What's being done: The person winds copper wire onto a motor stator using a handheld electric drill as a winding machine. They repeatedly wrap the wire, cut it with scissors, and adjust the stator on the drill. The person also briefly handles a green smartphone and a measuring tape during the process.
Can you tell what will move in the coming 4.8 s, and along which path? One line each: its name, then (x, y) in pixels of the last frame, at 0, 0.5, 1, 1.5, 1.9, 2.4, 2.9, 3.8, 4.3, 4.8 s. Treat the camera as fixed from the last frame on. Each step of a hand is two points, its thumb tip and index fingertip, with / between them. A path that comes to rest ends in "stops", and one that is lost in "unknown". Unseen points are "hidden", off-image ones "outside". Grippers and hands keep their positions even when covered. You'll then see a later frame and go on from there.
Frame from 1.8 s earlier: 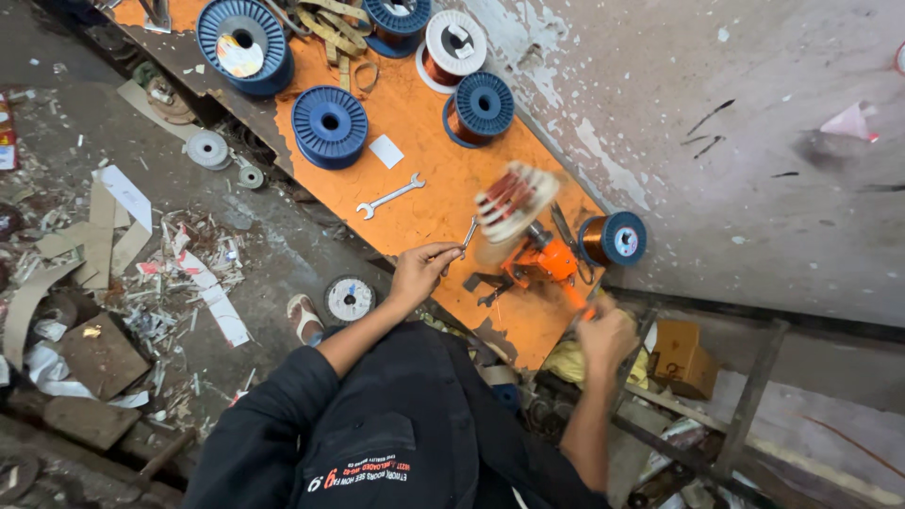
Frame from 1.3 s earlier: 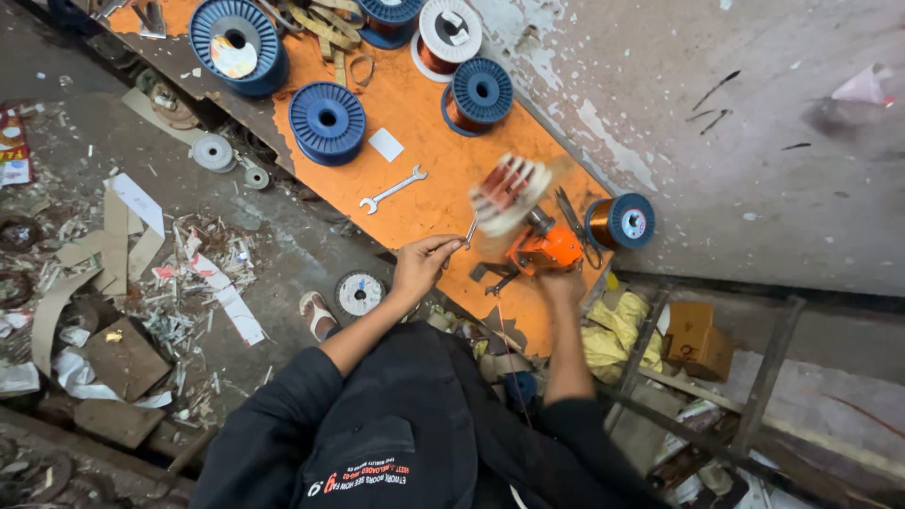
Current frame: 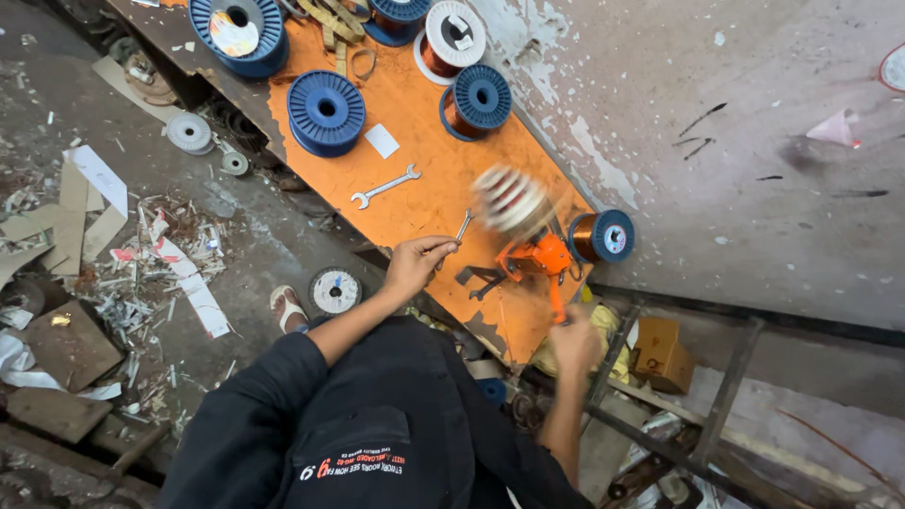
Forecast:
stepped white coil former with copper windings: (512, 201) (506, 197) (515, 200) (516, 192) (508, 196) (510, 198) (518, 196) (513, 192) (470, 214) (494, 195)
orange winder crank handle: (557, 304) (567, 266) (565, 302) (556, 273) (545, 303) (596, 263) (565, 269) (539, 273) (558, 322) (558, 322)
short piece of copper wire: (504, 339) (504, 339) (504, 339) (504, 339) (504, 339) (504, 339) (504, 339) (504, 339) (504, 339) (503, 491)
left hand: (451, 248)/(456, 245) (449, 245)/(455, 243) (451, 245)/(456, 243) (450, 246)/(453, 243) (453, 243)/(456, 240) (453, 244)/(457, 242) (452, 242)/(456, 242) (457, 241)/(461, 241) (441, 228)/(431, 195) (457, 238)/(435, 183)
right hand: (559, 316)/(563, 308) (553, 249)/(555, 250) (567, 312)/(575, 307) (546, 257)/(551, 253) (539, 319)/(544, 310) (601, 256)/(605, 251) (551, 254)/(558, 252) (527, 273)/(539, 272) (598, 402)/(596, 408) (632, 489)/(611, 498)

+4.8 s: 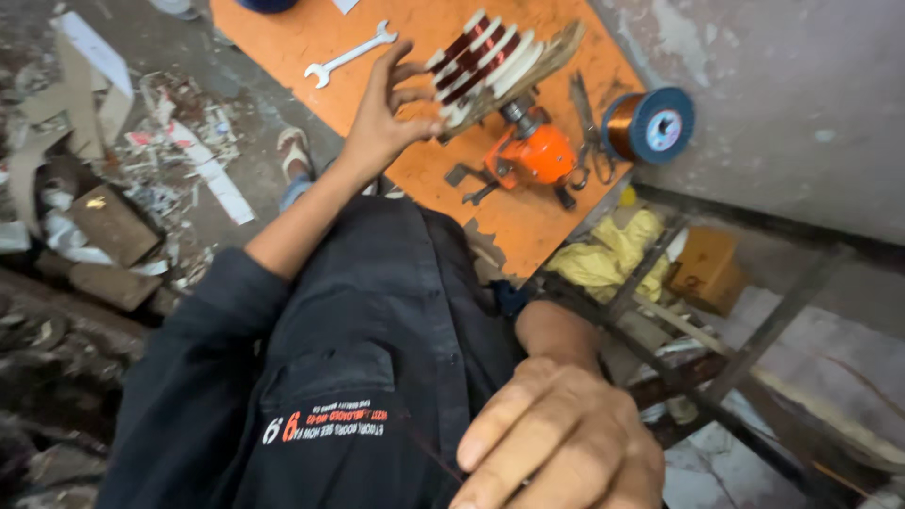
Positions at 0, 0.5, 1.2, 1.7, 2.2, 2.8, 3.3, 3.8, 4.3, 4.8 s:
stepped white coil former with copper windings: (488, 68) (481, 80) (493, 94) (477, 81) (467, 75) (433, 91) (454, 130) (514, 87) (524, 87) (526, 106)
short piece of copper wire: (438, 460) (472, 276) (499, 123) (502, 121) (483, 130) hidden hidden (470, 159) (474, 143) (459, 159)
left hand: (437, 128)/(408, 49) (425, 151)/(432, 143) (426, 130)/(437, 120) (482, 133)/(482, 107) (473, 135)/(472, 118) (482, 151)/(477, 148) (456, 159)/(474, 147) (482, 124)/(496, 110) (451, 140)/(496, 130) (471, 143)/(493, 119)
right hand: (586, 502)/(560, 501) (533, 73)/(535, 54) (511, 115)/(508, 93) (519, 110)/(510, 85) (509, 123)/(482, 96) (480, 88)/(460, 82) (488, 152)/(482, 132) (492, 142)/(496, 135) (527, 149)/(524, 128) (501, 145)/(509, 133)

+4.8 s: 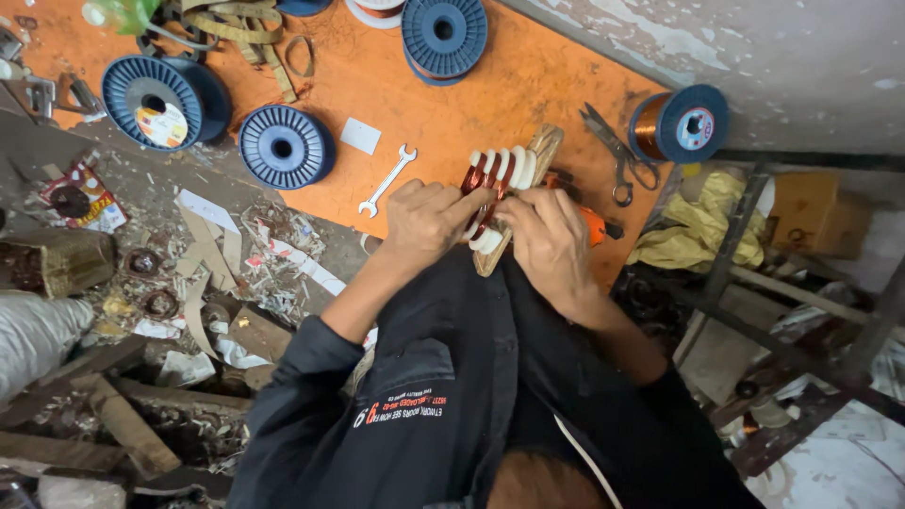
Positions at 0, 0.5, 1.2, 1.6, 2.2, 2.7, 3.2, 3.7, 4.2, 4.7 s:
stepped white coil former with copper windings: (499, 191) (504, 189) (486, 204) (481, 208) (459, 213) (429, 241) (429, 241) (510, 167) (522, 161) (522, 161)
large metal scissors: (619, 154) (619, 154) (625, 180) (531, 265) (463, 292) (593, 223) (592, 197) (644, 148) stops
short piece of copper wire: (491, 206) hidden hidden (488, 188) (477, 178) (466, 168) (536, 323) outside stops
left hand: (478, 215)/(488, 192) (491, 220)/(478, 194) (470, 209)/(472, 197) (472, 199)/(473, 191) (477, 204)/(483, 195) (444, 216)/(452, 209) outside (489, 177)/(495, 160) (418, 187)/(416, 172) (391, 218)/(391, 206)
right hand: (503, 211)/(506, 200) (649, 180)/(658, 161) (635, 209)/(650, 167) (579, 278)/(588, 222) (574, 266)/(574, 215) (618, 228)/(636, 175) (627, 213)/(630, 193) (515, 288)/(514, 279) (490, 306)/(483, 292) (436, 291)/(431, 279)

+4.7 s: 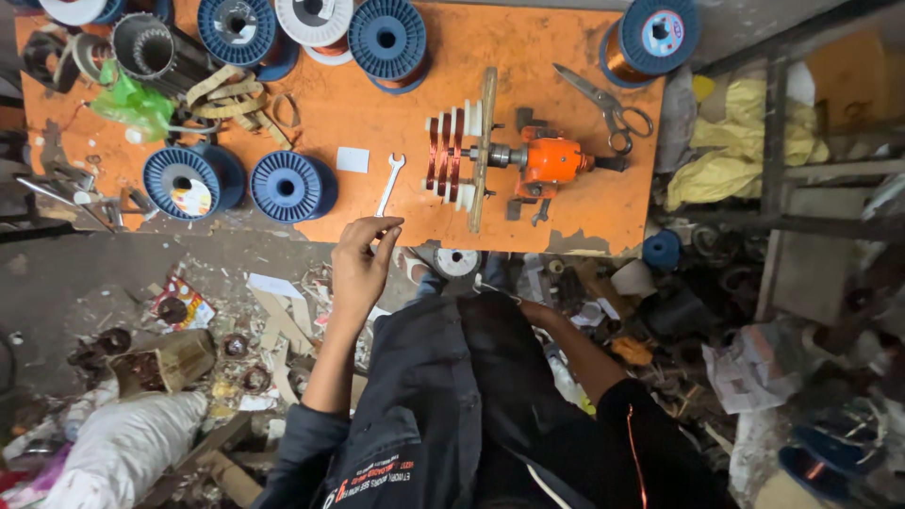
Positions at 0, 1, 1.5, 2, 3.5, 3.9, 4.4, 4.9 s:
green phone-like device with white cable: hidden (534, 264) (564, 258) (565, 245) (566, 216) (586, 196) stops
left hand: (397, 231)/(395, 220) (467, 259)/(471, 246) (552, 262)/(559, 246) (551, 255)/(553, 239) (557, 199)/(565, 209) (572, 219)/(587, 209) (579, 220)/(596, 205) (580, 224)/(597, 207)
right hand: (481, 303)/(477, 295) (552, 280)/(556, 269) (587, 269)/(591, 255) (574, 252)/(581, 237) (543, 265)/(559, 232) (601, 245)/(602, 204) (576, 248)/(611, 201) (574, 249)/(613, 205)

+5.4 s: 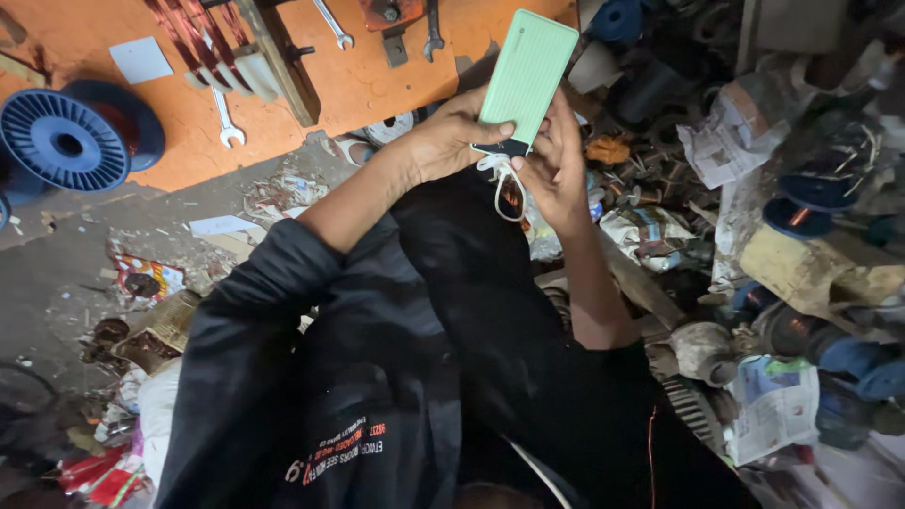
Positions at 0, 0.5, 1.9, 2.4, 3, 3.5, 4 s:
stepped white coil former with copper windings: (219, 45) (219, 45) (219, 45) outside (90, 2) (152, 24) outside
orange winder crank handle: hidden hidden outside outside outside (511, 0) (511, 4)
green phone-like device with white cable: (526, 81) (564, 100) hidden hidden hidden hidden hidden
left hand: (509, 132)/(536, 90) (548, 183)/(555, 97) (300, 103)/(271, 77) (296, 84)/(299, 62) (282, 112)/(263, 78) (302, 118)/(288, 85) (293, 115)/(294, 100)
right hand: (512, 160)/(558, 86) (550, 125)/(556, 95) (507, 181)/(503, 170) (484, 160)/(481, 153) (533, 130)/(536, 114) (490, 19)/outside (497, 19)/(525, 4)

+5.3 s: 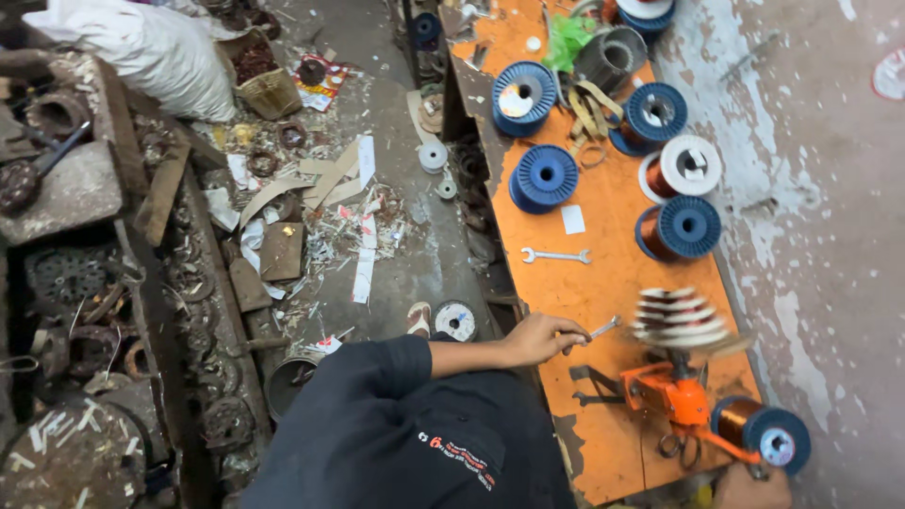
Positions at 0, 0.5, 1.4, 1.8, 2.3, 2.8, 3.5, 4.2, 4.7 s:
stepped white coil former with copper windings: hidden (672, 339) (707, 334) (687, 328) (703, 338) (703, 334) (691, 326) (688, 342) (687, 342)
orange winder crank handle: hidden (707, 451) (712, 478) (757, 453) (682, 446) (714, 476) (691, 432) (732, 486) (705, 448)
left hand: (581, 342)/(588, 341) (589, 353)/(595, 352) (601, 349)/(607, 348) (594, 344)/(601, 344) (595, 359)/(602, 359) (601, 355)/(608, 356) (594, 346)/(603, 346) (596, 356)/(602, 357) (593, 353)/(600, 353)

